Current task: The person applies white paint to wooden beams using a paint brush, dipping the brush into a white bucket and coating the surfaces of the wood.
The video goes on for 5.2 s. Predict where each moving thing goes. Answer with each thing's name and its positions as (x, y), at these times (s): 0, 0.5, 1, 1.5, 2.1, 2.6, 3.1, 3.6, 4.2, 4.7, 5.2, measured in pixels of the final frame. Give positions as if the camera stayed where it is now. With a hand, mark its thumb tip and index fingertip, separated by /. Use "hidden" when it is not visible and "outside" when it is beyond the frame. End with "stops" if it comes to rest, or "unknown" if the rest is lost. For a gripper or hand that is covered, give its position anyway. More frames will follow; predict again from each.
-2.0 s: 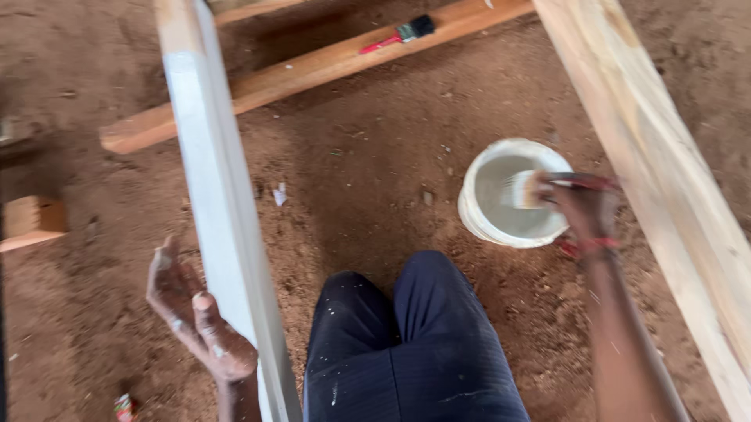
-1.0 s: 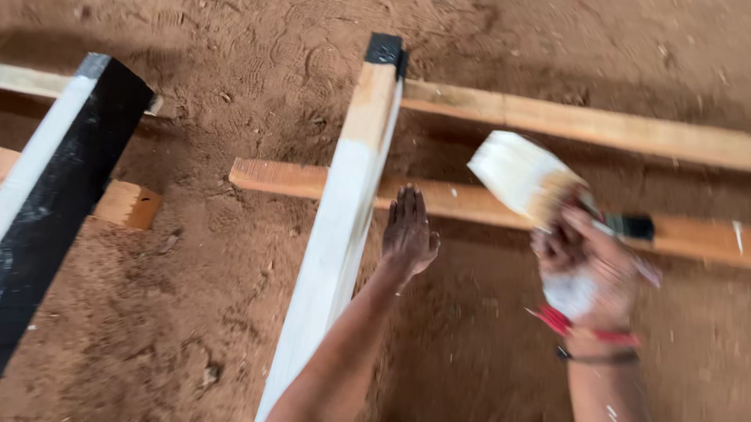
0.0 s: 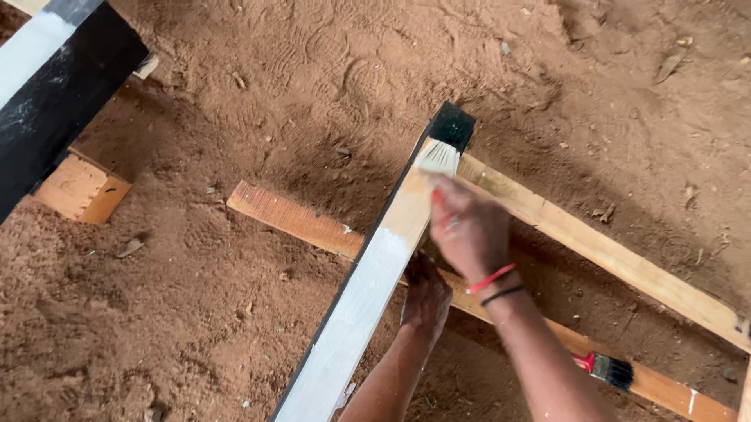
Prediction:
red-handled paint brush with white bristles: (438, 185) (436, 191) (433, 196) (439, 201) (467, 193) (458, 184) (479, 212) (503, 188) (440, 321) (390, 287) (504, 261)
left hand: (434, 287)/(428, 264) (434, 285)/(426, 263) (434, 285)/(428, 263) (434, 290)/(429, 268) (436, 280)/(431, 257) (454, 373)/(438, 327) (448, 417)/(430, 374) (435, 417)/(410, 371) outside/(406, 375) outside/(418, 378) (457, 308)/(448, 266)
right hand: (439, 189)/(432, 177) (433, 198)/(426, 182) (427, 197)/(417, 181) (444, 198)/(431, 182) (457, 193)/(442, 183) (461, 168)/(478, 156) (457, 203)/(459, 203) (494, 187)/(499, 184) (424, 325)/(423, 325) (381, 294)/(393, 320) (499, 243)/(502, 236)

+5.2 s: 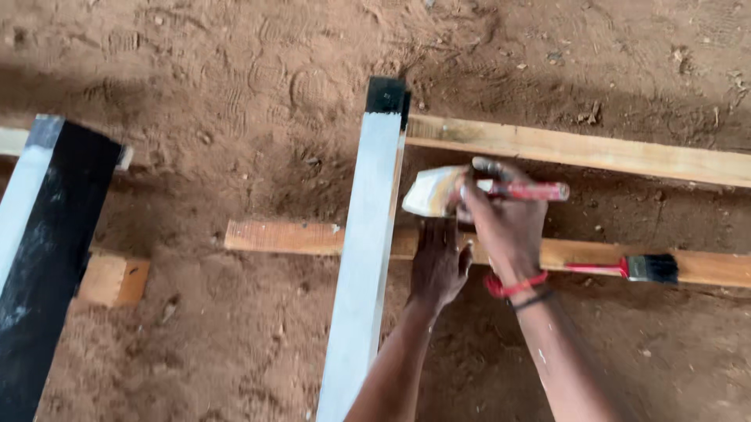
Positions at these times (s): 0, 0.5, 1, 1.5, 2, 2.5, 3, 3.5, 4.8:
red-handled paint brush with white bristles: (479, 191) (450, 146) (453, 129) (443, 123) (435, 133) (452, 147) (459, 132) (443, 191) (435, 207)
left hand: (471, 248)/(451, 212) (464, 226)/(445, 197) (453, 230)/(438, 199) (388, 224)/(404, 199) (383, 212)/(402, 195) (420, 220)/(409, 199) (422, 216)/(407, 197) (417, 215)/(404, 195) (416, 214)/(401, 193)
right hand: (466, 176)/(471, 168) (430, 127)/(429, 138) (443, 117)/(441, 112) (447, 117)/(438, 114) (445, 129)/(440, 125) (462, 147)/(450, 143) (449, 131)/(446, 127) (454, 180)/(453, 174) (428, 221)/(423, 217)

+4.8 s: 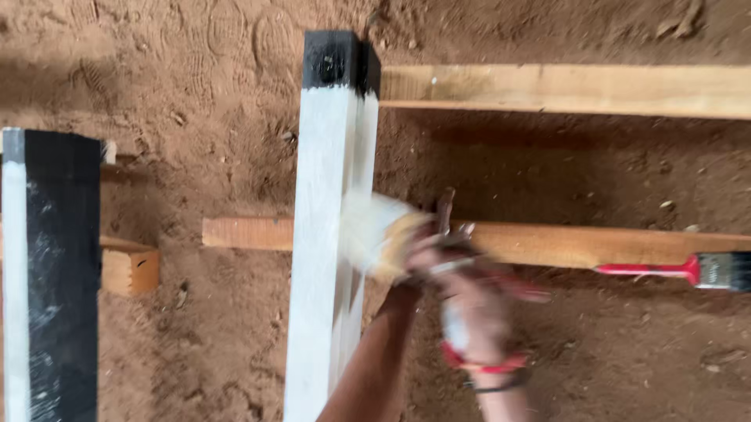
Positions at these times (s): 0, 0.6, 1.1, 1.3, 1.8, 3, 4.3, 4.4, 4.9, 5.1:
red-handled paint brush with white bristles: (434, 256) (407, 237) (413, 234) (398, 183) (419, 158) outside outside outside outside outside
left hand: (444, 227)/(423, 203) (446, 221)/(424, 198) (448, 228)/(424, 203) (442, 215)/(418, 190) (453, 212)/(427, 185) (528, 278)/(498, 214) (606, 226)/(574, 198) (603, 223)/(571, 200) (598, 220)/(567, 205) (597, 220)/(564, 207)
right hand: (424, 277)/(418, 271) (390, 238)/(386, 241) (403, 234)/(409, 225) (380, 211)/(388, 195) (396, 174)/(398, 175) outside outside outside outside outside

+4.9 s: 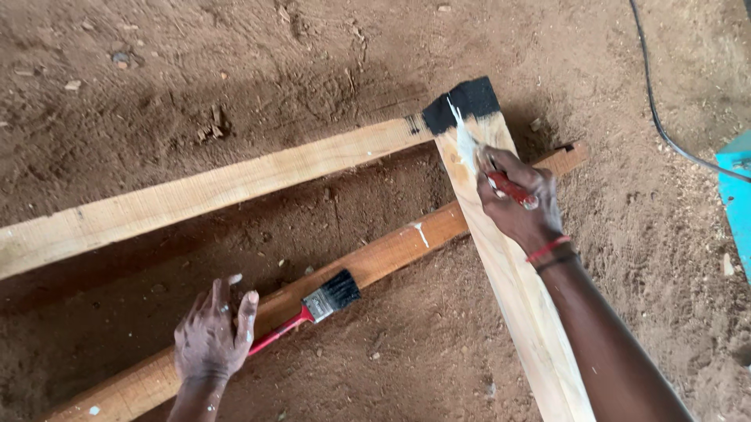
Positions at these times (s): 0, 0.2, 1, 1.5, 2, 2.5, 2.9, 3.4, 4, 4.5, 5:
red-handled paint brush with white bristles: (493, 173) (496, 167) (442, 211) (432, 189) (432, 202) (439, 196) (438, 197) (422, 184) (417, 185) (537, 177) (494, 123)
left hand: (249, 292)/(232, 279) (250, 290)/(232, 280) (254, 294)/(234, 283) (255, 301)/(239, 287) (257, 301)/(239, 288) (257, 302)/(243, 288) (255, 302)/(240, 287) (260, 303)/(245, 285) (259, 303)/(247, 288) (263, 308)/(245, 286) (261, 308)/(245, 292)
right hand: (487, 173)/(490, 150) (488, 165)/(491, 138) (444, 224)/(443, 208) (414, 217)/(439, 201) (426, 225)/(437, 222) (429, 218)/(445, 214) (423, 221)/(437, 217) (416, 206)/(422, 191) (416, 213)/(423, 204) (513, 169)/(521, 145) (477, 120)/(482, 100)

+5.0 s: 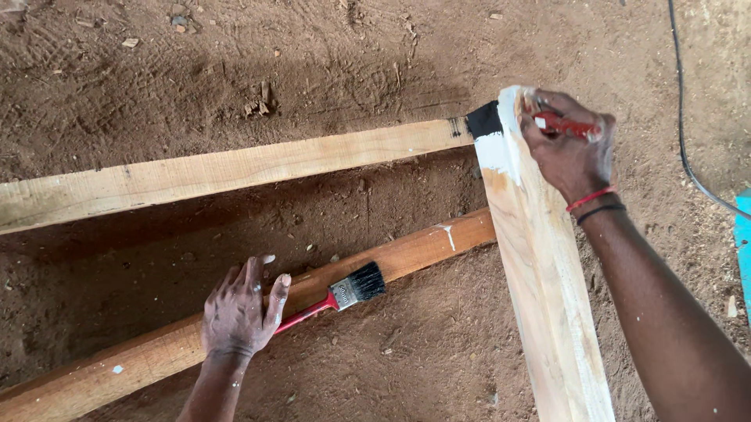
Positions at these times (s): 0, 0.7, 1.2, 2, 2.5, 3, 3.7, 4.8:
red-handled paint brush with white bristles: (543, 121) (480, 203) (453, 173) (442, 195) (464, 181) (456, 171) (487, 252) (486, 245)
left hand: (285, 275)/(267, 258) (281, 269)/(265, 256) (284, 262)/(261, 242) (288, 269)/(266, 252) (292, 273)/(268, 245) (297, 268)/(272, 243) (285, 263)/(263, 246) (296, 265)/(264, 238)
right hand: (527, 116)/(535, 97) (469, 232)/(486, 219) (445, 183)/(455, 173) (441, 212)/(447, 199) (434, 209)/(456, 176) (467, 175)/(460, 160) (496, 265)/(484, 245) (468, 263)/(471, 242)

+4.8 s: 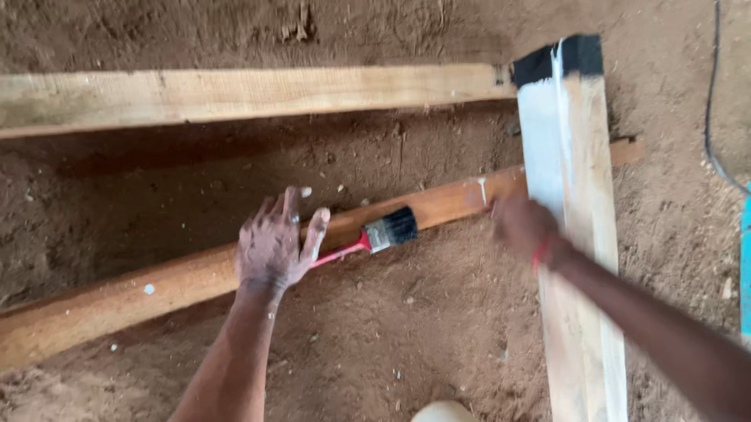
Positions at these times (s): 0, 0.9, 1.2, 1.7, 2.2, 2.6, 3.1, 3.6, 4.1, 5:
red-handled paint brush with white bristles: (512, 211) (524, 237) (559, 196) (599, 124) (604, 185) (643, 100) (608, 245) (589, 278) outside outside
white paint bucket: (446, 414) (446, 414) (446, 414) (446, 414) (446, 414) (446, 414) (446, 414) (446, 414) (446, 414) outside
left hand: (326, 211)/(292, 182) (320, 205)/(296, 186) (317, 201)/(294, 181) (313, 203)/(294, 189) (316, 200)/(296, 189) (317, 205)/(296, 192) (316, 199)/(297, 186) (319, 199)/(303, 183) (374, 297)/(363, 278) outside/(408, 419)
right hand: (492, 228)/(496, 207) (532, 250)/(511, 233) (553, 200)/(553, 190) (587, 126)/(593, 129) (589, 190)/(595, 195) (622, 101)/(633, 92) (593, 246)/(607, 260) (573, 274)/(580, 276) outside outside

